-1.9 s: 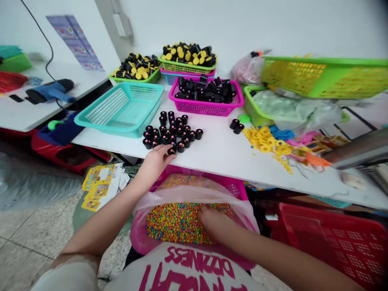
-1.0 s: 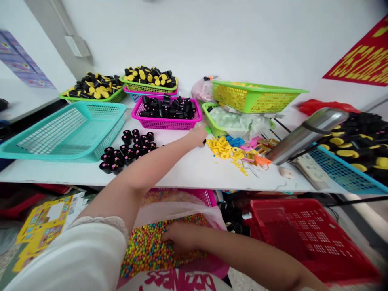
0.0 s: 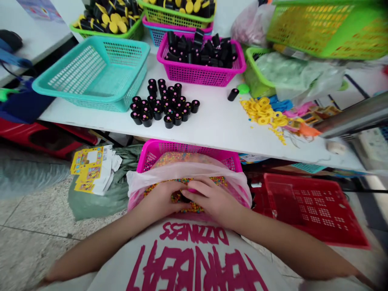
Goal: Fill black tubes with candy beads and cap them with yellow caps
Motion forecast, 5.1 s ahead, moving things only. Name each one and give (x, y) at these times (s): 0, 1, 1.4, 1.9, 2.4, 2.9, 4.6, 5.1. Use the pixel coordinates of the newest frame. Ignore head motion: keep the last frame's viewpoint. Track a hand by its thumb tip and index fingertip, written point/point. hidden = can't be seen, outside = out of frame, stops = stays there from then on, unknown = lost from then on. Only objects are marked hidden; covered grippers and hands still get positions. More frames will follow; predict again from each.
black tube: (184, 196) (163, 119) (163, 120) (164, 121) stops
black tube: (233, 95) (233, 95) (237, 92) (221, 127) (186, 196) (181, 197) hidden (212, 181)
left hand: (189, 204)/(190, 196) (166, 123)/(161, 110) (240, 96)/(243, 86) (230, 130)/(237, 124) (191, 203)/(192, 193) (188, 204)/(188, 198) unknown
right hand: (190, 201)/(179, 193) (193, 194)/(187, 194) (192, 195)/(187, 194) (199, 193)/(192, 188) (204, 192)/(187, 187) (195, 209)/(185, 199) (243, 191)/(241, 177) (266, 123)/(261, 119)

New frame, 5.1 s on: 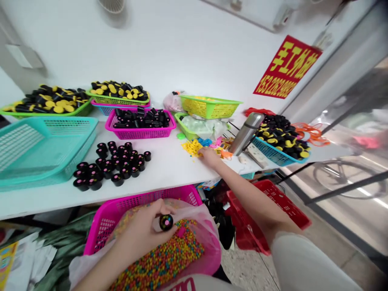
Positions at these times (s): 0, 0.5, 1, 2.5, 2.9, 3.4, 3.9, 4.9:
black tube: (117, 179) (117, 179) (117, 179) (116, 178) (117, 179) (148, 192) (149, 198) (151, 206)
black tube: (166, 222) (147, 201) (139, 209) (174, 170) (175, 166) stops
yellow cap: hidden (163, 182) (139, 208) (174, 168) (176, 163) stops
yellow cap: hidden hidden hidden hidden hidden (196, 146) (148, 195) (149, 197)
left hand: (173, 224)/(166, 219) (151, 206)/(148, 196) (134, 208)/(133, 198) (120, 183)/(112, 171) (121, 180)/(113, 176) (156, 192)/(149, 189) (141, 201)/(137, 187) (139, 199)/(140, 189)
right hand: (200, 157)/(197, 154) (172, 178)/(168, 173) (148, 208)/(136, 205) (171, 168)/(174, 171) (189, 153)/(189, 149) (191, 149)/(193, 145) (158, 198)/(149, 198) (153, 201)/(146, 194)

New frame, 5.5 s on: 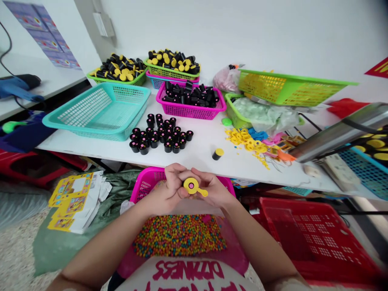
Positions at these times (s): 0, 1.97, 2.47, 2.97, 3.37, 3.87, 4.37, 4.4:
black tube: (168, 146) hidden hidden (191, 183) (185, 184) (185, 181) stops
black tube: (191, 188) (220, 159) stops
yellow cap: (192, 185) (223, 156) stops
yellow cap: hidden hidden hidden (199, 176) (185, 177) (186, 172) stops

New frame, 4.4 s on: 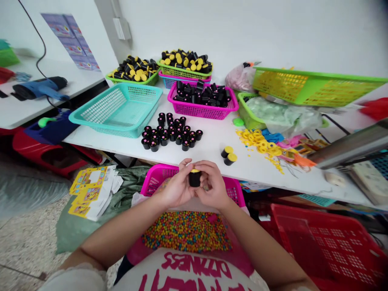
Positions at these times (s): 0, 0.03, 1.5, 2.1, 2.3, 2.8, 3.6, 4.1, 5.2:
black tube: (195, 179) (195, 179) (201, 191) (220, 162) (226, 156) (232, 159) stops
black tube: (186, 145) (186, 145) (186, 145) (186, 144) (186, 145) (190, 153) (202, 173) (194, 172) (196, 183)
yellow cap: (195, 171) (195, 171) (202, 184) (218, 161) (222, 161) (231, 159) (236, 155) stops
yellow cap: hidden hidden hidden hidden hidden hidden (277, 142) (197, 170) (195, 176)
left hand: (193, 163)/(191, 160) (193, 164)/(191, 160) (197, 176)/(200, 166) (187, 148)/(181, 137) (189, 148)/(183, 139) (192, 155)/(187, 148) (208, 179)/(199, 170) (197, 183)/(192, 167) (193, 168)/(205, 162)
right hand: (198, 185)/(195, 168) (198, 185)/(196, 168) (202, 192)/(203, 183) (215, 168)/(218, 162) (220, 160)/(219, 161) (233, 155)/(231, 153) (273, 140)/(274, 140) (197, 164)/(194, 160) (201, 188)/(195, 172)

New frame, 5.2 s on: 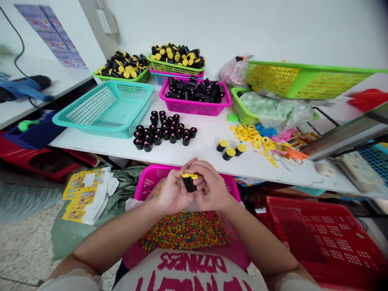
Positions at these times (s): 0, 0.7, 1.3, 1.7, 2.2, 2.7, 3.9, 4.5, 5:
black tube: (190, 184) (188, 181) (207, 156) stops
black tube: (186, 140) (186, 140) (187, 139) (188, 137) (194, 161) (206, 165) (198, 178) (195, 175) (196, 174)
yellow cap: (189, 175) (188, 178) (203, 157) (201, 153) (205, 152) stops
yellow cap: hidden hidden hidden hidden (265, 143) (268, 140) (194, 172) (192, 167) (196, 171)
right hand: (195, 188)/(188, 172) (194, 182)/(188, 167) (207, 158)/(208, 149) (209, 152)/(206, 151) (258, 146)/(262, 148) (273, 135)/(264, 141) (205, 183)/(197, 168) (201, 183)/(196, 165) (198, 175)/(200, 158)

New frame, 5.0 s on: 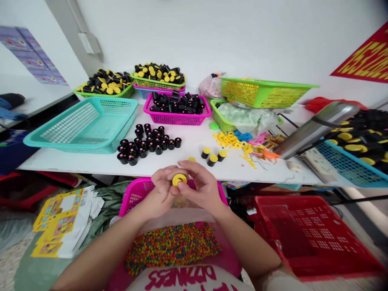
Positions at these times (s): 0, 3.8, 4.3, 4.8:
black tube: (179, 184) (190, 164) stops
black tube: (178, 142) (180, 140) (179, 146) (179, 152)
yellow cap: (179, 180) (191, 160) stops
left hand: (182, 188)/(181, 175) (186, 142)/(181, 139) unknown
right hand: (180, 185)/(180, 168) (243, 150)/(242, 151) (245, 147)/(249, 146) (242, 148)/(245, 145)

